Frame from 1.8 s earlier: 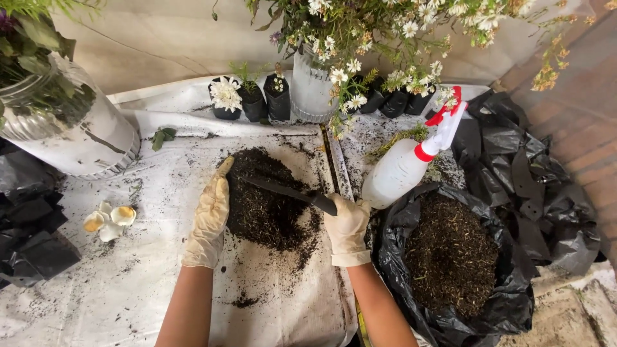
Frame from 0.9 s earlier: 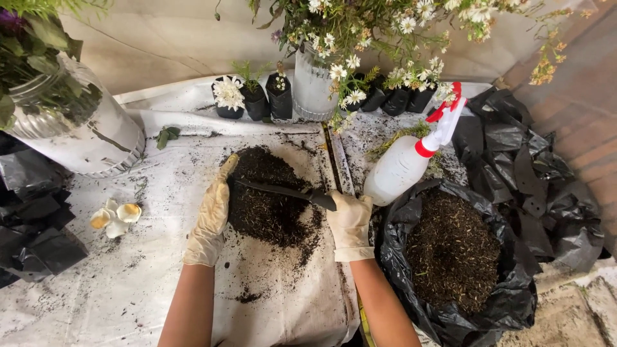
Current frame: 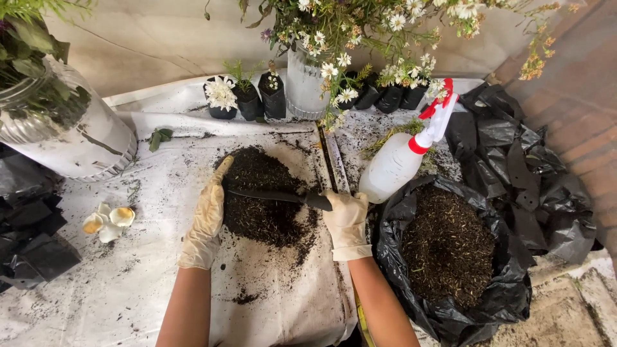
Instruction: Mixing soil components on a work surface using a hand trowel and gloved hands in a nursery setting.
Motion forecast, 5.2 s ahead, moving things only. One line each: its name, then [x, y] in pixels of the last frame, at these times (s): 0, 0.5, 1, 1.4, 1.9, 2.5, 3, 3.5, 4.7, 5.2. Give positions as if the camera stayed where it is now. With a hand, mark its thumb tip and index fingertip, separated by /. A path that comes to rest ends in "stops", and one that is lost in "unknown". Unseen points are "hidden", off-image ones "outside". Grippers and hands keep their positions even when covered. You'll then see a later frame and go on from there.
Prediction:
black hand trowel: [282, 197] [281, 199] [285, 194] [286, 195] [283, 198] [288, 191] [278, 211] [299, 231] [283, 207] [247, 251]
pile of dark soil: [262, 199] [263, 199] [264, 199] [264, 199] [264, 199] [264, 197] [264, 192] [259, 191] [250, 193] [251, 196]
left hand: [216, 186]/[229, 158] [216, 185]/[230, 159] [218, 185]/[231, 159] [219, 187]/[230, 160] [221, 186]/[231, 159] [220, 184]/[232, 159] [249, 185]/[235, 157] [209, 179]/[218, 156] [203, 180]/[215, 155] [165, 179]/[210, 153]
right hand: [327, 197]/[327, 203] [326, 197]/[325, 202] [327, 197]/[327, 203] [327, 194]/[328, 202] [327, 198]/[327, 202] [331, 198]/[328, 201] [314, 207]/[306, 193] [331, 222]/[327, 216] [301, 235]/[302, 203] [279, 259]/[262, 247]

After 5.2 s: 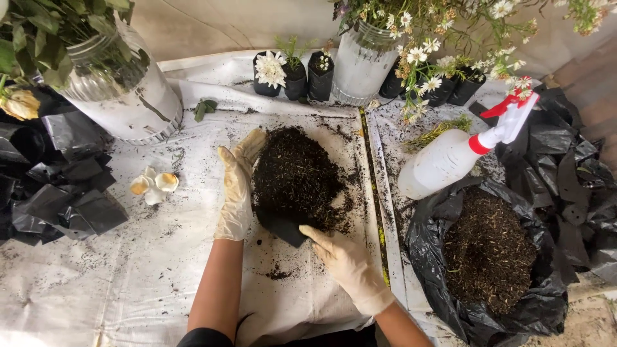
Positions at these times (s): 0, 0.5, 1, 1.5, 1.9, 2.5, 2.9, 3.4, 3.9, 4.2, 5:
black hand trowel: [289, 230] [299, 201] [322, 185] [266, 206] [280, 181] [356, 160] [339, 139] [310, 134] [314, 157] [320, 155] [325, 169]
left hand: [219, 151]/[258, 129] [226, 151]/[253, 123] [209, 153]/[261, 127] [185, 156]/[237, 119] [190, 157]/[242, 123] [230, 148]/[248, 122] [260, 152]/[254, 128] [268, 147]/[266, 125] [222, 147]/[265, 130] [203, 155]/[253, 124] [175, 164]/[223, 114]
right hand: [318, 242]/[306, 229] [320, 218]/[317, 202] [340, 213]/[337, 195] [291, 225]/[281, 210] [303, 196]/[299, 190] [359, 187]/[371, 175] [350, 157]/[356, 156] [330, 152]/[338, 143] [339, 156]/[342, 143] [348, 149]/[350, 147] [352, 143]/[348, 154]

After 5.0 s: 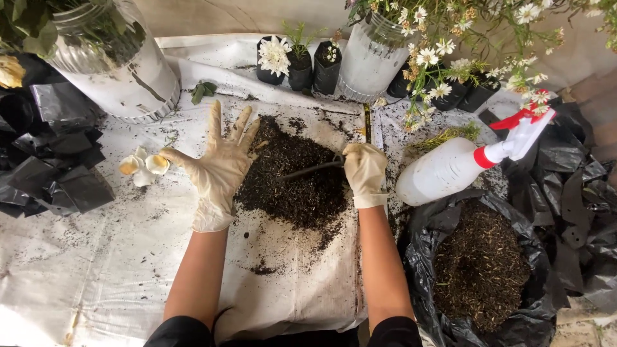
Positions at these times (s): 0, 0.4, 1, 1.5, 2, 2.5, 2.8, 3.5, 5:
black hand trowel: [321, 167] [320, 168] [314, 163] [313, 163] [321, 169] [317, 169] [318, 174] [315, 180] [341, 131]
left hand: [160, 150]/[216, 101] [173, 135]/[220, 100] [209, 132]/[222, 114] [235, 132]/[251, 127] [256, 138]/[262, 133] [279, 158]/[281, 134] [277, 158]/[281, 135] [278, 156]/[280, 135] [280, 161]/[282, 139]
right hand: [352, 143]/[346, 154] [360, 141]/[352, 151] [361, 146]/[352, 155] [355, 143]/[351, 149] [360, 145]/[350, 156] [354, 144]/[349, 154] [357, 141]/[349, 153] [348, 150]/[344, 160] [368, 157]/[371, 154]

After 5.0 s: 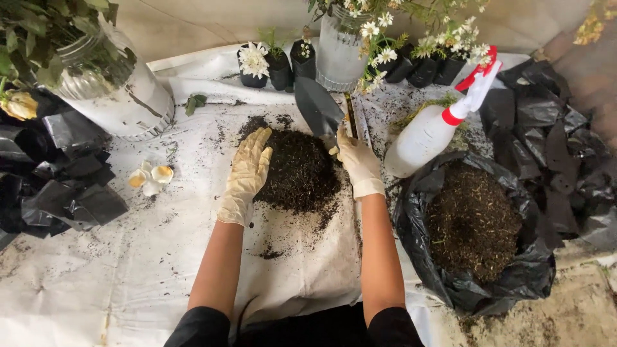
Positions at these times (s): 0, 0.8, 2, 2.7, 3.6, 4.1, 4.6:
black hand trowel: [323, 116] [331, 159] [330, 158] [330, 159] [334, 177] [310, 151] [298, 148]
pile of dark soil: [295, 172] [295, 172] [295, 172] [295, 172] [295, 170] [290, 160] [290, 158]
left hand: [270, 151]/[270, 130] [272, 154]/[268, 133] [275, 153]/[268, 129] [274, 152]/[266, 128] [276, 156]/[265, 127] [283, 158]/[277, 126] [278, 153]/[270, 121]
right hand: [351, 136]/[354, 133] [328, 184]/[339, 187] [330, 185]/[340, 191] [331, 189]/[342, 186] [351, 214]/[348, 195] [313, 180]/[321, 155] [309, 188]/[314, 165]

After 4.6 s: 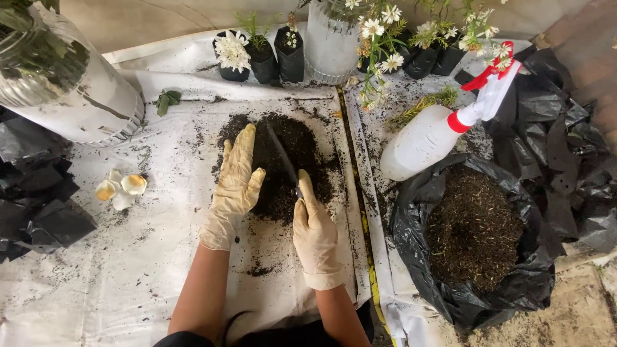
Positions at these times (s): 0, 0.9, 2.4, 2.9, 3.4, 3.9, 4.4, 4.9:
black hand trowel: [287, 163] [281, 168] [283, 171] [283, 169] [275, 169] [279, 166] [278, 170] [318, 153]
left hand: [265, 168]/[254, 131] [243, 153]/[219, 133] [252, 157]/[234, 135] [253, 158]/[235, 136] [252, 159]/[233, 137] [254, 159]/[234, 138] [254, 159]/[234, 137] [248, 155]/[228, 134]
right hand: [301, 206]/[306, 182] [302, 209]/[309, 184] [310, 210]/[310, 200] [307, 221]/[301, 216] [294, 224]/[295, 210] [293, 216]/[298, 206] [294, 217]/[299, 210] [343, 176]/[333, 187]

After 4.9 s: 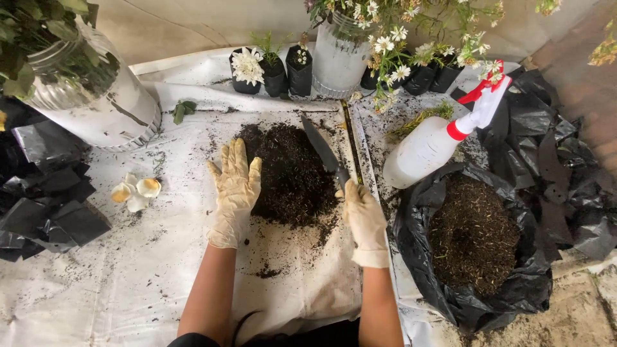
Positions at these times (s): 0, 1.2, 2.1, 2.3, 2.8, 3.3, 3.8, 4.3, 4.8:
black hand trowel: [327, 157] [333, 126] [303, 135] [302, 134] [303, 149] [318, 145] [303, 115] [276, 129] [293, 149]
left hand: [260, 159]/[241, 140] [262, 159]/[242, 140] [266, 161]/[245, 141] [266, 161]/[245, 141] [261, 160]/[242, 140] [250, 155]/[235, 136] [246, 153]/[227, 135] [258, 156]/[234, 137] [240, 162]/[237, 130]
right hand: [350, 179]/[340, 190] [342, 146]/[348, 147] [322, 160]/[328, 159] [324, 161]/[329, 154] [329, 163]/[326, 147] [337, 154]/[335, 137] [329, 127]/[333, 125] [313, 131]/[311, 127] [324, 140]/[324, 132]

